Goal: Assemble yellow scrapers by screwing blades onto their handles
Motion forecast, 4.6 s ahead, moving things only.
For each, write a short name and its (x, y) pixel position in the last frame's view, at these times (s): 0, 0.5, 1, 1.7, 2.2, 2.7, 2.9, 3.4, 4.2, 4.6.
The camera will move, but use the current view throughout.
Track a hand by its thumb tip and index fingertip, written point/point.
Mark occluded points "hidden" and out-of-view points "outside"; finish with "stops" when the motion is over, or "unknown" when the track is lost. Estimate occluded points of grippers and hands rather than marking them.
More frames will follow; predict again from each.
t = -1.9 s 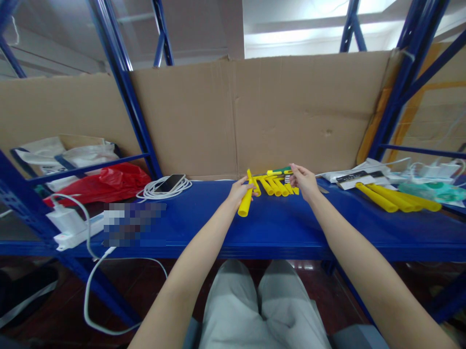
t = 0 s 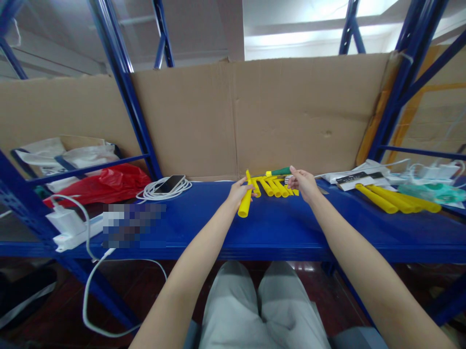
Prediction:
green and yellow screwdriver: (277, 173) (276, 174) (277, 174) (279, 179) (270, 195) (268, 201) stops
yellow scraper: (247, 197) (247, 197) (247, 196) (242, 193) (244, 197) (252, 196) (255, 197) stops
left hand: (253, 186)/(247, 176) (253, 186)/(248, 177) (251, 185)/(248, 177) (243, 183)/(240, 176) (249, 193)/(242, 179) (257, 191)/(246, 178) (259, 192)/(250, 179) (266, 196)/(257, 181) (256, 193)/(255, 184) (261, 204)/(259, 191)
right hand: (288, 163)/(292, 174) (286, 168)/(289, 175) (286, 169)/(290, 174) (290, 172)/(290, 176) (277, 188)/(277, 192) (276, 196)/(281, 200) (277, 194)/(284, 200) (285, 192)/(287, 198) (300, 175)/(305, 174) unknown

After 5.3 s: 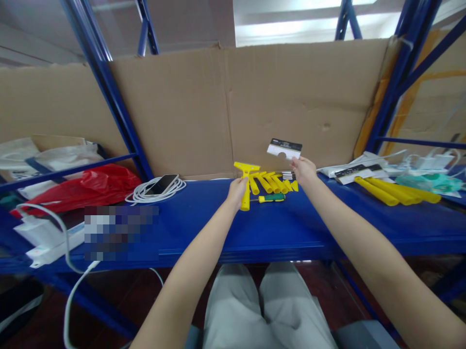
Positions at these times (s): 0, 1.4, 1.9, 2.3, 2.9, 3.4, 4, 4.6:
yellow scraper: (246, 183) (235, 183) (261, 194) (269, 197) (270, 198) (267, 199) (270, 201) (272, 200)
black and white card sleeve: (284, 149) (251, 180) (253, 178) (257, 172) (253, 176) (248, 181) stops
left hand: (249, 178)/(251, 180) (237, 173)/(237, 173) (248, 180)/(245, 180) (239, 165)/(247, 172) (249, 174)/(246, 174) (243, 180)/(240, 171) stops
right hand: (292, 160)/(292, 156) (259, 181)/(266, 182) (260, 178)/(269, 179) (265, 174)/(272, 176) (264, 174)/(269, 176) (260, 180)/(265, 177) (257, 194)/(257, 184) (259, 193)/(252, 190)

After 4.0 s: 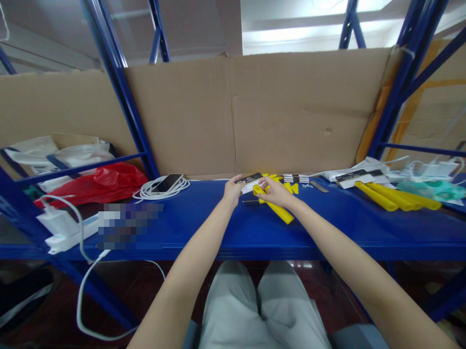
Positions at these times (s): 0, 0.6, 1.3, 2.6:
yellow scraper: (269, 201) (271, 200) (367, 186) (362, 194)
black and white card sleeve: (250, 182) (252, 181) (353, 160) (346, 177)
left hand: (247, 182)/(244, 173) (245, 180)/(242, 172) (247, 183)/(244, 176) (257, 191)/(260, 192)
right hand: (258, 195)/(258, 185) (260, 194)/(253, 190) (355, 175)/(349, 168) (270, 201)/(268, 197)

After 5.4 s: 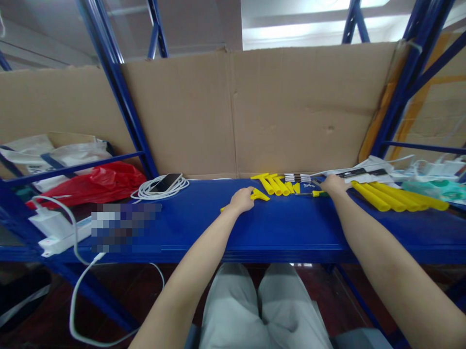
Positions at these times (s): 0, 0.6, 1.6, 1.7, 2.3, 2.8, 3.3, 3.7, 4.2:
gray metal blade: (318, 183) (267, 178) (269, 183) (268, 184) (270, 183) (270, 186) (282, 193) (279, 191) (271, 189)
left hand: (252, 199)/(254, 190) (257, 195)/(258, 188) (258, 193)/(260, 186) (259, 193)/(261, 186) (258, 192)/(261, 184) (260, 193)/(266, 186) (269, 198)/(277, 190) (266, 197)/(275, 190) (261, 194)/(268, 187)
right hand: (317, 181)/(324, 180) (269, 182)/(272, 184) (269, 190)/(272, 191) (269, 191)/(273, 191) (271, 190)/(273, 190) (269, 186)/(270, 188) (272, 182)/(279, 185) (278, 179)/(277, 183) (301, 187)/(302, 185)

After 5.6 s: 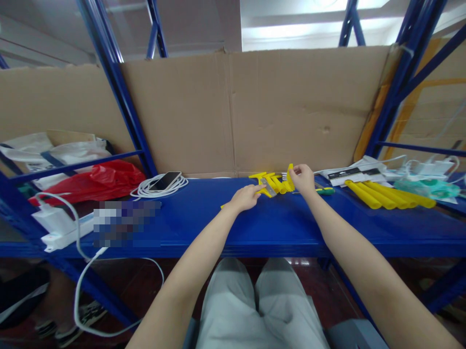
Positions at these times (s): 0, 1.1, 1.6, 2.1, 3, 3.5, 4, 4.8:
gray metal blade: (268, 188) hidden (278, 191) (277, 192) (277, 195) stops
small yellow clamp plate: (291, 175) (271, 191) (274, 192) (273, 193) stops
left hand: (259, 194)/(265, 185) (264, 198)/(266, 183) (265, 197)/(271, 186) (263, 196)/(270, 190) stops
right hand: (291, 169)/(290, 172) (269, 181)/(269, 178) (283, 174)/(282, 170) (309, 186)/(306, 181) (305, 187)/(303, 184) (309, 186)/(304, 182) (314, 182)/(313, 182) (308, 185)/(308, 181)

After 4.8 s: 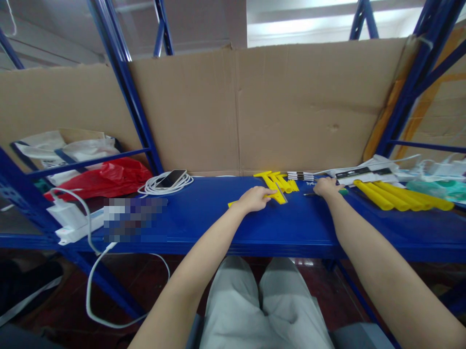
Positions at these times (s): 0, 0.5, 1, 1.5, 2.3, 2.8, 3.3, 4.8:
yellow scraper handle: (258, 198) (258, 198) (258, 198) (259, 198) (256, 196) (255, 194) (257, 194) (248, 201)
small yellow clamp plate: (279, 196) (280, 197) (280, 197) (281, 198) (277, 190) (275, 190) (279, 192) (260, 177)
left hand: (269, 199)/(276, 192) (270, 198)/(277, 193) (270, 198)/(278, 193) (271, 199)/(278, 194) (267, 194)/(273, 188) (266, 193)/(271, 187) (269, 194)/(274, 184) (263, 193)/(261, 187)
right hand: (314, 185)/(315, 181) (278, 183)/(280, 184) (276, 186)/(276, 188) (277, 186)/(277, 187) (279, 179)/(280, 176) (272, 187)/(269, 188) (274, 183)/(269, 185) (316, 187)/(315, 184)

